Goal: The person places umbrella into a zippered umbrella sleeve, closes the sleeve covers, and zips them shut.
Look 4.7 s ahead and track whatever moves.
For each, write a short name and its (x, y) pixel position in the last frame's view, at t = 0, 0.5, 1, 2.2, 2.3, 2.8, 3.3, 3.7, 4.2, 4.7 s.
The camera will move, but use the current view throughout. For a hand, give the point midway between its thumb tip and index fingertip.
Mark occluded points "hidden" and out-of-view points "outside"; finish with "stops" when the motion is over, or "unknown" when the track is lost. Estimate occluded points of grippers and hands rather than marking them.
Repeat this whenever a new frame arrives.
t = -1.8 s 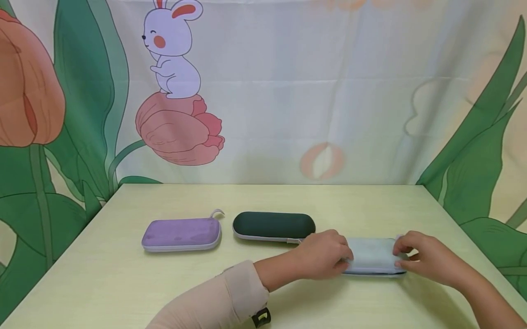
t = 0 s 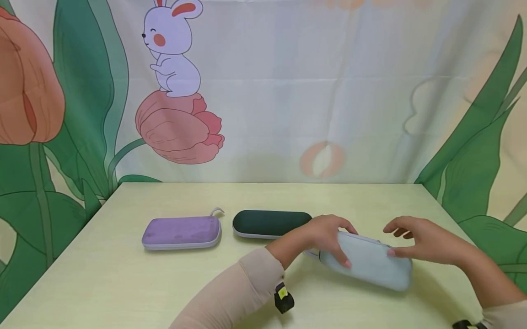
pale blue zippered umbrella case: (366, 261) (354, 256) (347, 234) (344, 225) (343, 227) (342, 231) (341, 233) (342, 234) (346, 244) (342, 242)
left hand: (338, 241) (326, 230) (319, 187) (320, 214) (319, 216) (318, 220) (318, 221) (319, 223) (323, 229) (318, 226)
right hand: (366, 235) (352, 251) (345, 239) (349, 221) (350, 222) (344, 236) (346, 238) (350, 234) (357, 226) (363, 223)

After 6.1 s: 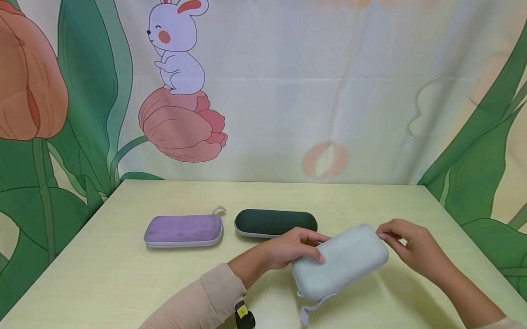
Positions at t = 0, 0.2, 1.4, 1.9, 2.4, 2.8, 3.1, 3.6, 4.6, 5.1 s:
pale blue zippered umbrella case: (341, 261) (339, 266) (339, 247) (338, 238) (338, 228) (339, 222) (334, 222) (330, 220) (334, 232) (336, 236)
left hand: (317, 241) (315, 245) (293, 220) (292, 214) (286, 202) (291, 205) (292, 201) (298, 208) (308, 220) (309, 223)
right hand: (360, 229) (356, 231) (362, 232) (363, 230) (361, 230) (360, 229) (355, 231) (344, 236) (342, 234) (344, 231)

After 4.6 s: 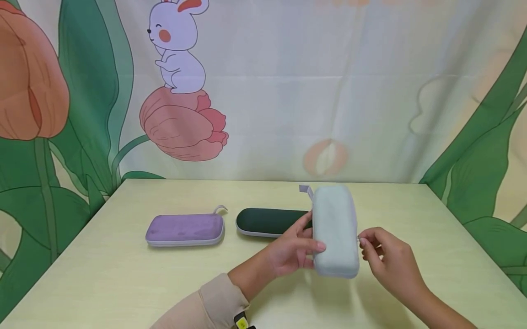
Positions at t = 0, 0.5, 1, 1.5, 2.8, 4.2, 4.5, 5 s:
pale blue zippered umbrella case: (335, 231) (337, 235) (337, 236) (337, 237) (327, 247) (330, 220) (330, 223) (328, 224)
left hand: (309, 219) (311, 222) (312, 223) (310, 227) (300, 233) (286, 210) stops
right hand: (343, 233) (345, 230) (347, 224) (349, 217) (348, 218) (358, 214) stops

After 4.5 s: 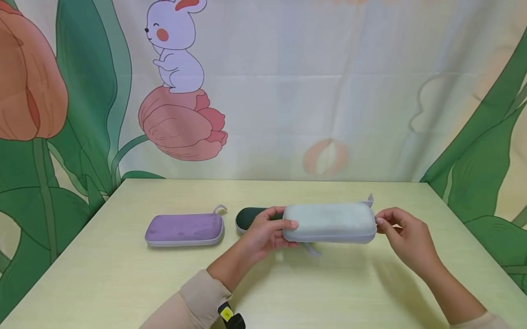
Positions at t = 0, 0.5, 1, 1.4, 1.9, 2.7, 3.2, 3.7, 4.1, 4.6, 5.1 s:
pale blue zippered umbrella case: (329, 222) (328, 223) (325, 223) (325, 223) (325, 226) (326, 227) (329, 231) (341, 236) (355, 243) (369, 245) (373, 239)
left hand: (285, 211) (285, 213) (281, 206) (282, 207) (282, 210) (284, 213) (288, 216) (301, 219) (315, 224) (330, 225) (336, 224)
right hand: (358, 215) (358, 214) (357, 217) (357, 217) (357, 218) (357, 215) (355, 218) (371, 221) (373, 224) (370, 224) (364, 223)

